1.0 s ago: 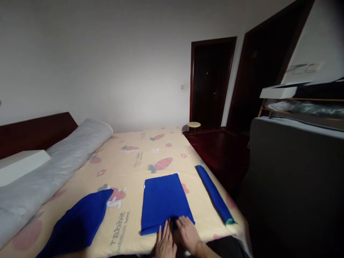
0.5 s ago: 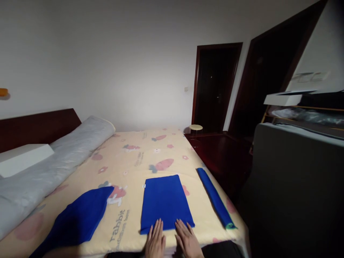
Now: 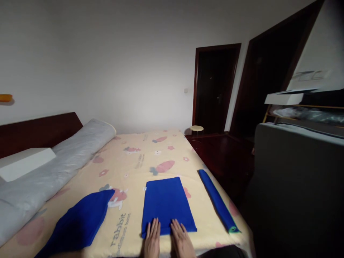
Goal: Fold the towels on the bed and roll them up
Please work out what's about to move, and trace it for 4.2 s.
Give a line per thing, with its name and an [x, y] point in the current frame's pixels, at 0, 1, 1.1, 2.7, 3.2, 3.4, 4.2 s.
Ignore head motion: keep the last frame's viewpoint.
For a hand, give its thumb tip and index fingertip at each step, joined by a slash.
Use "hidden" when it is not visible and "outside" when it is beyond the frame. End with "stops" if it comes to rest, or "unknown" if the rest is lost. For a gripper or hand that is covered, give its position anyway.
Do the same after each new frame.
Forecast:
left hand: [155, 236]/[161, 222] [162, 228]/[165, 215] [159, 226]/[160, 213] [143, 225]/[145, 216] [166, 242]/[171, 230] [167, 241]/[172, 228] [139, 242]/[145, 235]
right hand: [173, 238]/[168, 224] [168, 228]/[164, 215] [174, 223]/[173, 210] [191, 219]/[189, 210] [194, 221]/[186, 212] [183, 235]/[174, 228] [198, 232]/[191, 226]

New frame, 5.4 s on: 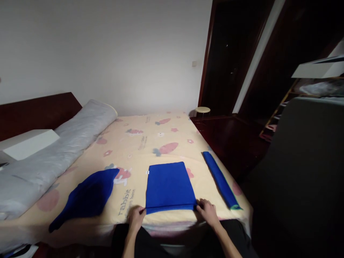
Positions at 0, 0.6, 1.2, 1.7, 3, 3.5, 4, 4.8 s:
left hand: [143, 210]/[145, 213] [156, 206]/[157, 204] [156, 206]/[159, 201] [151, 203]/[153, 199] [148, 195]/[149, 186] [168, 201]/[168, 191] [154, 203]/[155, 196] [146, 210]/[153, 202]
right hand: [198, 205]/[197, 203] [188, 207]/[184, 203] [186, 204]/[182, 202] [186, 200]/[181, 195] [192, 190]/[191, 183] [176, 200]/[172, 192] [186, 202]/[181, 195] [196, 206]/[188, 200]

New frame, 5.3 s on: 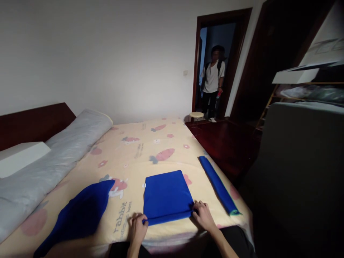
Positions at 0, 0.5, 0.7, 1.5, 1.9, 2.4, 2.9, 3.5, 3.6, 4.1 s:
left hand: [144, 222]/[148, 221] [142, 221]/[143, 217] [157, 223]/[163, 212] [165, 214]/[169, 209] [151, 216]/[154, 208] [154, 215]/[154, 204] [162, 213]/[163, 203] [167, 212]/[168, 202] [164, 212]/[163, 201] [163, 210]/[165, 199]
right hand: [195, 211]/[192, 213] [196, 212]/[191, 204] [185, 218]/[177, 211] [173, 217]/[167, 210] [184, 207]/[181, 201] [184, 205]/[182, 198] [175, 209]/[172, 200] [170, 212]/[166, 203] [173, 209]/[171, 200] [179, 205]/[175, 198]

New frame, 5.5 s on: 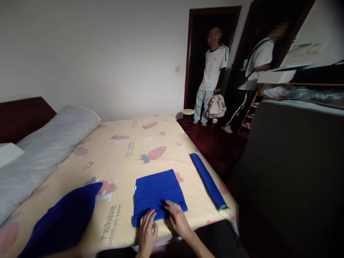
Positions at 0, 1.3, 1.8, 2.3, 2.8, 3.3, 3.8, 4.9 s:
left hand: [153, 223]/[159, 212] [143, 222]/[149, 214] [141, 223]/[144, 218] [145, 217]/[146, 210] [156, 214]/[156, 203] [156, 213]/[158, 202] [143, 214]/[143, 206] [141, 227]/[147, 213]
right hand: [172, 216]/[162, 207] [178, 212]/[174, 209] [178, 213]/[174, 204] [174, 207]/[171, 199] [163, 211]/[160, 203] [163, 210]/[159, 201] [178, 200]/[177, 194] [183, 210]/[175, 202]

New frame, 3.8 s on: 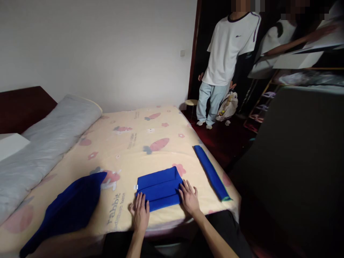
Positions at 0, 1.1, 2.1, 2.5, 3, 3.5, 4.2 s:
left hand: [146, 202]/[146, 194] [145, 213]/[150, 201] [143, 209]/[147, 204] [159, 203]/[161, 195] [160, 204]/[162, 195] [147, 206]/[148, 198] [154, 203]/[155, 195]
right hand: [181, 190]/[179, 184] [185, 200]/[177, 192] [185, 198]/[181, 194] [168, 201]/[163, 194] [166, 201]/[161, 195] [177, 193]/[174, 188] [170, 195]/[167, 190]

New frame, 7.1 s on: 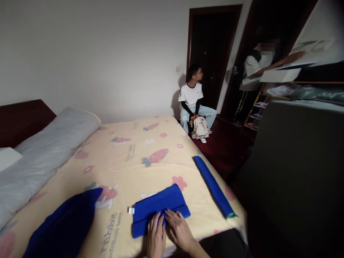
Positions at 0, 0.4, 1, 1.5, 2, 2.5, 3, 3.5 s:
left hand: [160, 226]/[163, 216] [142, 232]/[148, 218] [141, 226]/[147, 219] [144, 229]/[149, 216] [146, 225]/[146, 213] [157, 227]/[159, 212] [144, 227]/[148, 212] [141, 230]/[145, 215]
right hand: [170, 227]/[162, 217] [181, 220]/[172, 208] [178, 215]/[174, 211] [176, 221]/[169, 208] [177, 212]/[170, 202] [167, 223]/[160, 212] [178, 217]/[168, 203] [178, 217]/[171, 206]

